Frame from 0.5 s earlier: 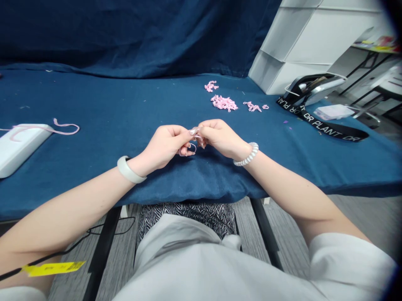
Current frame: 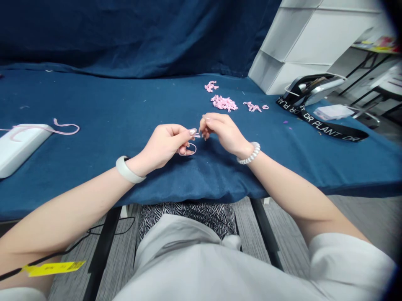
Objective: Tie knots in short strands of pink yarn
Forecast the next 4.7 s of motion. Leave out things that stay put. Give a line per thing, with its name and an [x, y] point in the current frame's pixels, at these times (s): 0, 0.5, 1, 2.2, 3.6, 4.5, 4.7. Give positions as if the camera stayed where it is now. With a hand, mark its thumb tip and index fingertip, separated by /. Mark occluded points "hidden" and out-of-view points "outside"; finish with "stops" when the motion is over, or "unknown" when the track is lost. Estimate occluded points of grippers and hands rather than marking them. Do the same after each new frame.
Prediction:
short pink yarn strand: [195, 139] [194, 141] [193, 144] [201, 118] [207, 122] [199, 132] [182, 117]
left hand: [201, 131]/[189, 143] [202, 134]/[190, 143] [203, 138]/[190, 146] [193, 132]/[191, 133] [200, 143]/[197, 121] [184, 169]/[181, 167] [155, 129]/[155, 131]
right hand: [200, 117]/[203, 134] [190, 147]/[193, 140] [192, 150]/[192, 146] [214, 107]/[219, 116] [225, 96]/[223, 110] [219, 104]/[219, 117] [211, 111]/[216, 123]

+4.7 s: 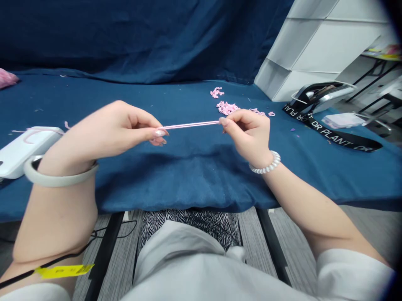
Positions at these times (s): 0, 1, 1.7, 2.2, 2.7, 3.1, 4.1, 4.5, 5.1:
short pink yarn strand: [191, 125] [186, 122] [185, 149] [193, 149] [195, 151] [194, 153] [197, 152] [196, 158] [193, 163]
left hand: [164, 136]/[163, 138] [160, 117]/[157, 128] [190, 126]/[188, 129] [200, 146]/[197, 144] [201, 144]/[194, 148] [196, 136]/[193, 145] [207, 148]/[196, 154] [209, 150]/[197, 158] [207, 152]/[198, 159]
right hand: [221, 120]/[224, 131] [215, 124]/[220, 132] [200, 145]/[205, 149] [202, 145]/[203, 149] [202, 144]/[204, 148] [201, 146]/[203, 149] [202, 147]/[202, 148] [201, 149]/[203, 145] [201, 150]/[199, 153]

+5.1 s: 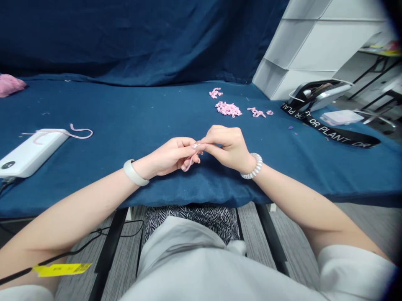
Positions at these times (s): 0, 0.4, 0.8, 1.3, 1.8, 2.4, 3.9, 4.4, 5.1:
short pink yarn strand: [192, 159] [199, 149] [197, 153] [201, 141] [201, 135] [202, 149] [195, 132] [197, 133] [189, 134]
left hand: [205, 148]/[197, 155] [201, 152]/[204, 154] [199, 162]/[196, 161] [202, 150]/[202, 148] [199, 146]/[202, 144] [196, 158]/[200, 159] [197, 137]/[195, 133] [198, 137]/[198, 133] [192, 130]/[183, 127]
right hand: [199, 147]/[197, 150] [202, 139]/[203, 145] [198, 146]/[200, 152] [206, 131]/[208, 137] [209, 124]/[211, 132] [199, 133]/[203, 141] [201, 133]/[203, 140] [203, 131]/[204, 139] [195, 138]/[198, 145]

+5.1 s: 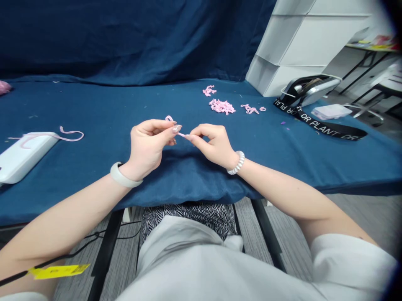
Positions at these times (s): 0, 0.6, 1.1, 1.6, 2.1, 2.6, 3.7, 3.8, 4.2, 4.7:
short pink yarn strand: [180, 133] [189, 137] [189, 137] [187, 148] [190, 146] [190, 145] [186, 140] [186, 140] [185, 141] [187, 145]
left hand: [182, 128]/[173, 126] [191, 137]/[185, 139] [192, 139]/[189, 141] [195, 155]/[189, 153] [195, 148]/[186, 148] [196, 147]/[185, 148] [193, 139]/[179, 142] [192, 139]/[179, 142] [188, 139]/[177, 141] [193, 144]/[180, 145]
right hand: [186, 137]/[190, 143] [190, 133]/[193, 140] [194, 134]/[192, 140] [184, 146]/[188, 144] [191, 123]/[194, 147] [183, 138]/[194, 147] [187, 143]/[190, 146] [187, 144]/[190, 146] [190, 142]/[190, 141] [191, 146]/[189, 146]

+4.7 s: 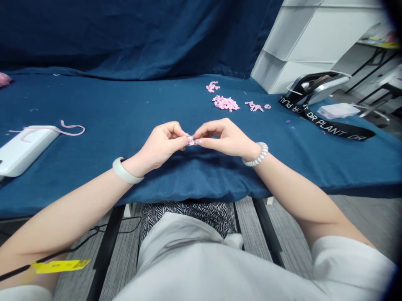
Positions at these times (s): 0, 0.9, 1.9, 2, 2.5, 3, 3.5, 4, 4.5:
short pink yarn strand: [191, 141] [192, 145] [194, 163] [193, 163] [188, 155] [194, 137] stops
left hand: [196, 141]/[183, 141] [197, 144]/[186, 145] [190, 140]/[192, 144] [191, 140]/[193, 145] [190, 142]/[186, 144] [198, 142]/[193, 139] [196, 138]/[195, 137] stops
right hand: [195, 143]/[192, 143] [195, 148]/[194, 145] [197, 163]/[199, 168] [197, 162]/[199, 168] [189, 155]/[199, 161] [195, 139]/[201, 145] stops

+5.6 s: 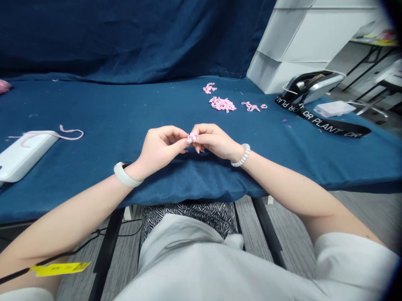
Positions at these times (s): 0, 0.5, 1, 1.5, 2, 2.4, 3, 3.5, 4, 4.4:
short pink yarn strand: [191, 138] [192, 136] [192, 137] [191, 137] [191, 137] [191, 134] [189, 135] [188, 129] [189, 132] [192, 136]
left hand: [197, 141]/[190, 140] [192, 141]/[192, 139] [193, 140]/[191, 140] [191, 140]/[189, 142] [190, 140]/[189, 142] [192, 136]/[188, 139] [190, 136]/[188, 139] [185, 132]/[182, 134] [188, 132]/[186, 135] [190, 134]/[189, 139]
right hand: [191, 139]/[193, 143] [190, 138]/[194, 141] [191, 139]/[194, 142] [190, 139]/[194, 143] [187, 132]/[196, 142] [192, 126]/[200, 138] [187, 129]/[198, 142] [191, 124]/[199, 139] [190, 125]/[199, 140] [184, 144]/[184, 134]

